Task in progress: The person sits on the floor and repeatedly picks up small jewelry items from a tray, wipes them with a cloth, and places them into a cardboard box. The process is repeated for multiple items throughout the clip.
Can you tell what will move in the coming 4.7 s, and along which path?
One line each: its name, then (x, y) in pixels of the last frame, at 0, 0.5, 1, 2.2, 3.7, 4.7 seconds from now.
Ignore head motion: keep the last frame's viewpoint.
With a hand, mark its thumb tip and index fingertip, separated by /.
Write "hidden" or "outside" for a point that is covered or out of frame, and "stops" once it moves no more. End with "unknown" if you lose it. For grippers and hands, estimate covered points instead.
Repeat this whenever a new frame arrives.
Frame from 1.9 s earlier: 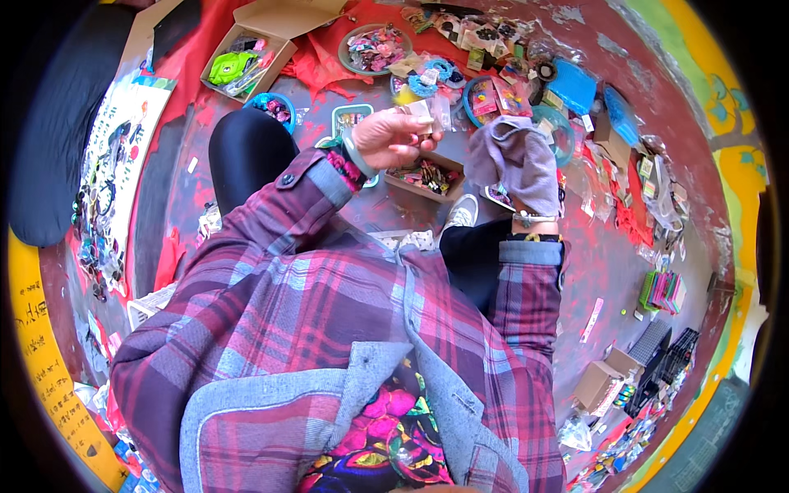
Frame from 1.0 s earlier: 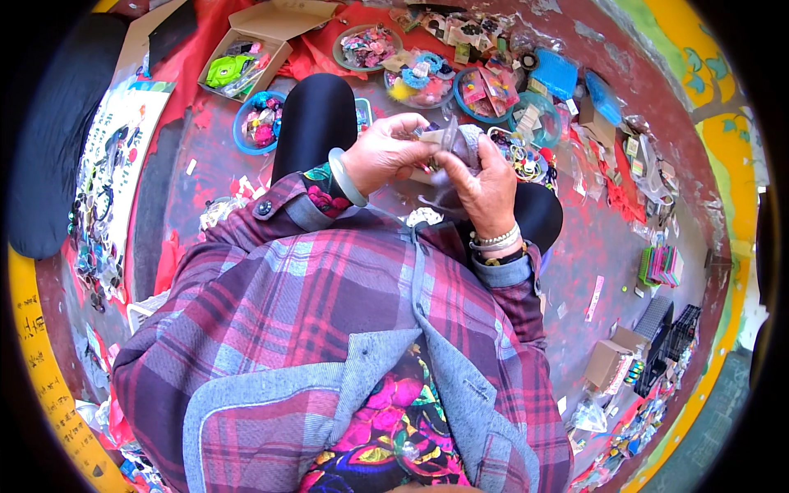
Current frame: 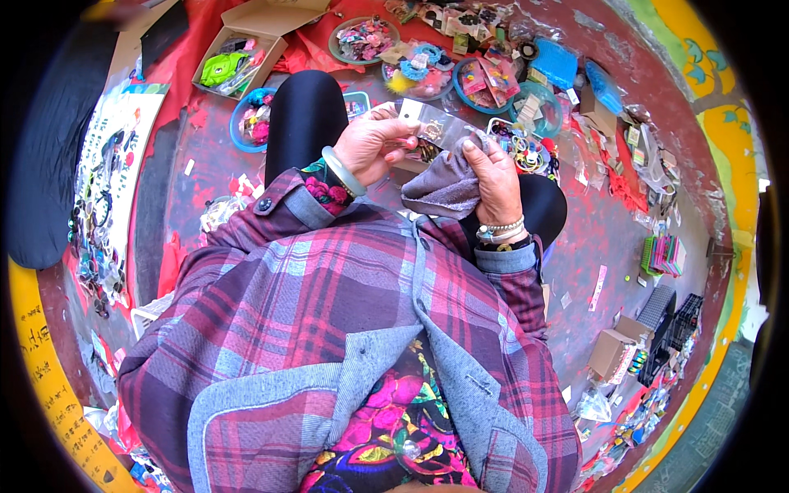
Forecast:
clear jewelry packet with white header: (430, 124) (439, 128) (440, 125) (442, 144) (444, 149) (439, 153)
left hand: (410, 123)/(417, 119) (409, 120)/(409, 122) (432, 142)/(430, 145) (432, 155)/(430, 155) (433, 156)/(434, 150) (429, 150)/(431, 149)
right hand: (470, 142)/(461, 137) (471, 141)/(465, 135) (469, 141)/(465, 132) (455, 162)/(446, 152) (455, 156)/(448, 151) (458, 153)/(451, 152)

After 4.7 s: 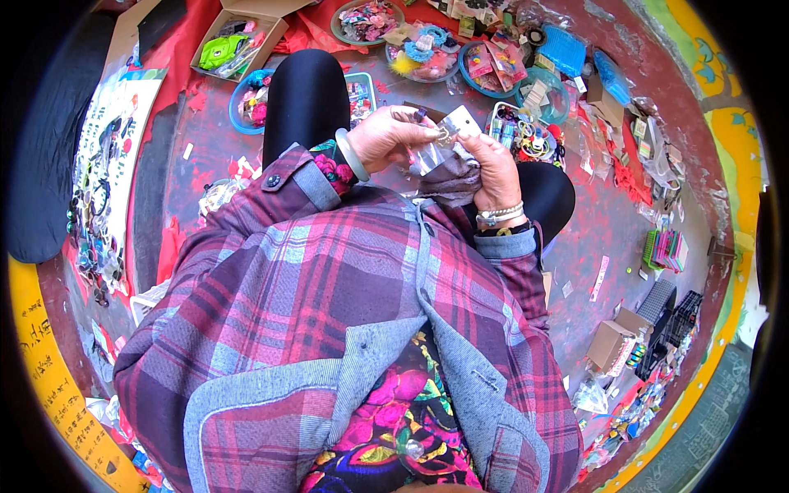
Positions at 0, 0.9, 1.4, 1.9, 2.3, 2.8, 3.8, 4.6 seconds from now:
clear jewelry packet with white header: (445, 136) (460, 126) (442, 131) (443, 142) (445, 145) (448, 149) (453, 148) (449, 141)
left hand: (435, 132)/(437, 131) (419, 110)/(424, 107) (426, 117)/(431, 115) (428, 125)/(432, 130) (430, 127)/(436, 136) (437, 134)/(438, 137) stops

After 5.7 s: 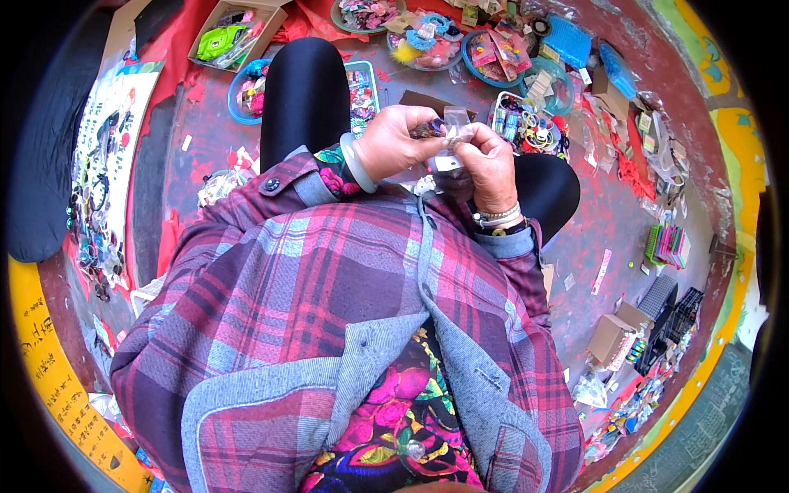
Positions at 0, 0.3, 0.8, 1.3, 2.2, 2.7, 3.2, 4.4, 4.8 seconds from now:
grey-purple cloth: (454, 184) (454, 182) (448, 178) (452, 175) (454, 181) (450, 173) (472, 168) hidden (460, 163)
clear jewelry packet with white header: (452, 137) (455, 136) (453, 134) (448, 129) (438, 122) (440, 114) (468, 125) (438, 115) (455, 138)
left hand: (447, 141)/(445, 138) (445, 137)/(445, 136) (443, 126)/(447, 126) (438, 123)/(440, 124) (436, 116)/(440, 115) (426, 104)/(430, 105) (421, 97)/(432, 97) (417, 92)/(422, 98) (390, 69)/(424, 93)
right hand: (456, 144)/(456, 140) (460, 144)/(456, 139) (460, 138)/(457, 132) (461, 138)/(457, 131) (453, 143)/(447, 139) (465, 133)/(458, 129) (487, 129)/(479, 127) (452, 154)/(445, 138) (474, 136)/(475, 125)

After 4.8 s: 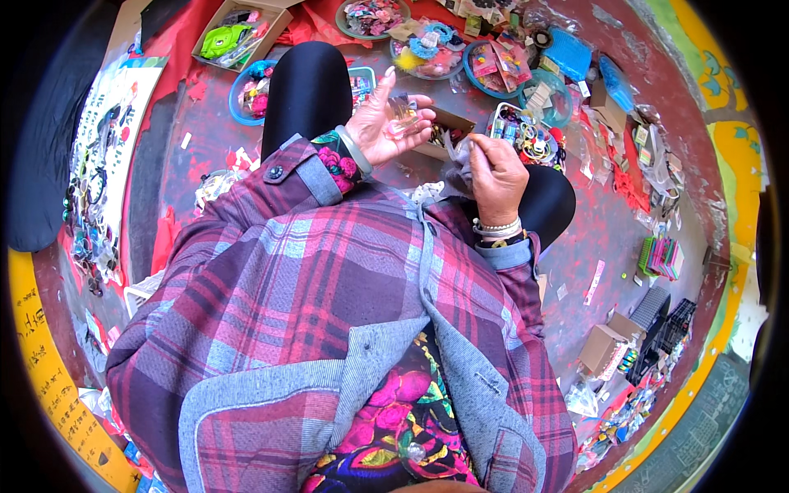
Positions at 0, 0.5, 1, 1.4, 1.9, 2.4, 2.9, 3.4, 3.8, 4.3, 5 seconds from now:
grey-purple cloth: (460, 173) (459, 183) (447, 186) (447, 182) (445, 177) (462, 174) (479, 154) (456, 155) (466, 166) (457, 173) (467, 174)
clear jewelry packet with white header: (455, 148) (450, 147) (444, 150) (433, 148) (430, 153) (427, 157) (431, 156) (429, 170) (430, 148) (432, 162) (422, 168)
pink hair clip: hidden hidden hidden hidden (437, 144) (459, 129) (452, 135) (451, 131) (450, 127) (455, 133) (453, 153)
left hand: (395, 77)/(427, 102) (404, 86)/(421, 103) (423, 99)/(439, 120) (414, 98)/(427, 115) (431, 114)/(435, 119) (445, 125)/(455, 129) (450, 132)/(457, 132) (451, 146)/(454, 144) (436, 121)/(447, 120) (448, 134)/(450, 129) (451, 142)/(451, 151)
right hand: (474, 146)/(475, 135) (470, 147)/(471, 141) (458, 147)/(458, 137) (458, 150)/(455, 133) (460, 140)/(454, 132) (492, 137)/(487, 125) (498, 144)/(496, 113) (466, 138)/(462, 125) (509, 139)/(499, 132) (474, 140)/(466, 124) (473, 146)/(465, 138)

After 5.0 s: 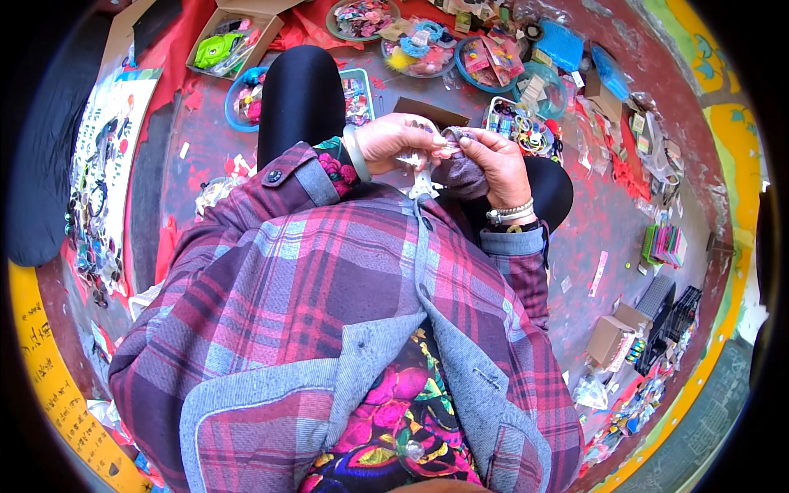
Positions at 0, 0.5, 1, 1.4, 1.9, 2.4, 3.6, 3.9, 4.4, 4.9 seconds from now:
grey-purple cloth: (461, 169) (463, 185) (472, 167) (472, 164) (493, 161) (488, 156) (480, 120) (450, 122) (491, 150) (493, 153)
clear jewelry packet with white header: (415, 165) (412, 174) (423, 166) (422, 146) (426, 129) (436, 123) (435, 156) (427, 144) (414, 136) (434, 143)
pink hair clip: (445, 148) (444, 174) (450, 151) (446, 121) hidden hidden hidden hidden hidden hidden
dark and gold hair clip: hidden hidden hidden hidden hidden (433, 109) (456, 126) (438, 117) (432, 108) hidden
small cream and gold ornament: hidden hidden hidden hidden hidden (448, 121) hidden hidden hidden (425, 124)
left hand: (442, 137)/(443, 147) (432, 165)/(434, 167) (434, 138)/(439, 145) (432, 114)/(438, 121) (429, 101)/(442, 112) (425, 111)/(463, 100) (447, 117)/(451, 123) (434, 99)/(438, 105) (421, 102)/(425, 106) (433, 111)/(444, 118)
right hand: (465, 141)/(457, 133) (469, 155)/(458, 155) (483, 138)/(476, 134) (494, 135)/(488, 130) (526, 135)/(523, 130) (512, 133)/(509, 118) (487, 131)/(492, 100) (465, 139)/(455, 109) (522, 136)/(521, 122) (525, 139)/(522, 125)

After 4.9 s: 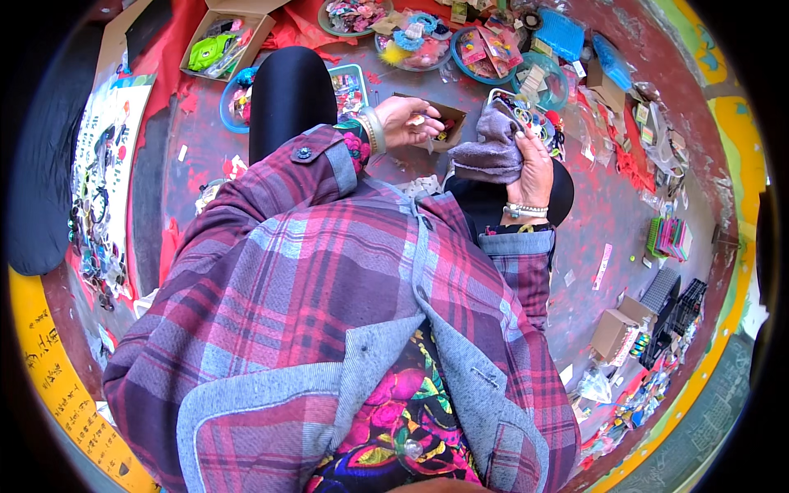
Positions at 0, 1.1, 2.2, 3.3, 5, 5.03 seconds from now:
grey-purple cloth: (488, 149) (486, 148) (464, 146) (451, 160) (452, 172) (450, 177)
clear jewelry packet with white header: (428, 139) (427, 155) (418, 173) (428, 135) (451, 134) (453, 136)
small cream and gold ornament: (418, 121) (442, 121) (440, 144) (436, 104) hidden hidden
left hand: (426, 107)/(437, 114) (440, 118)/(447, 123) (441, 141)/(446, 145) (432, 104)/(438, 103) (440, 106)/(454, 107) (442, 115)/(455, 110)
right hand: (521, 135)/(518, 120) (518, 134)/(516, 118) (488, 130)/(487, 113) (464, 140)/(461, 126) (469, 135)/(463, 131) (470, 137)/(463, 133)

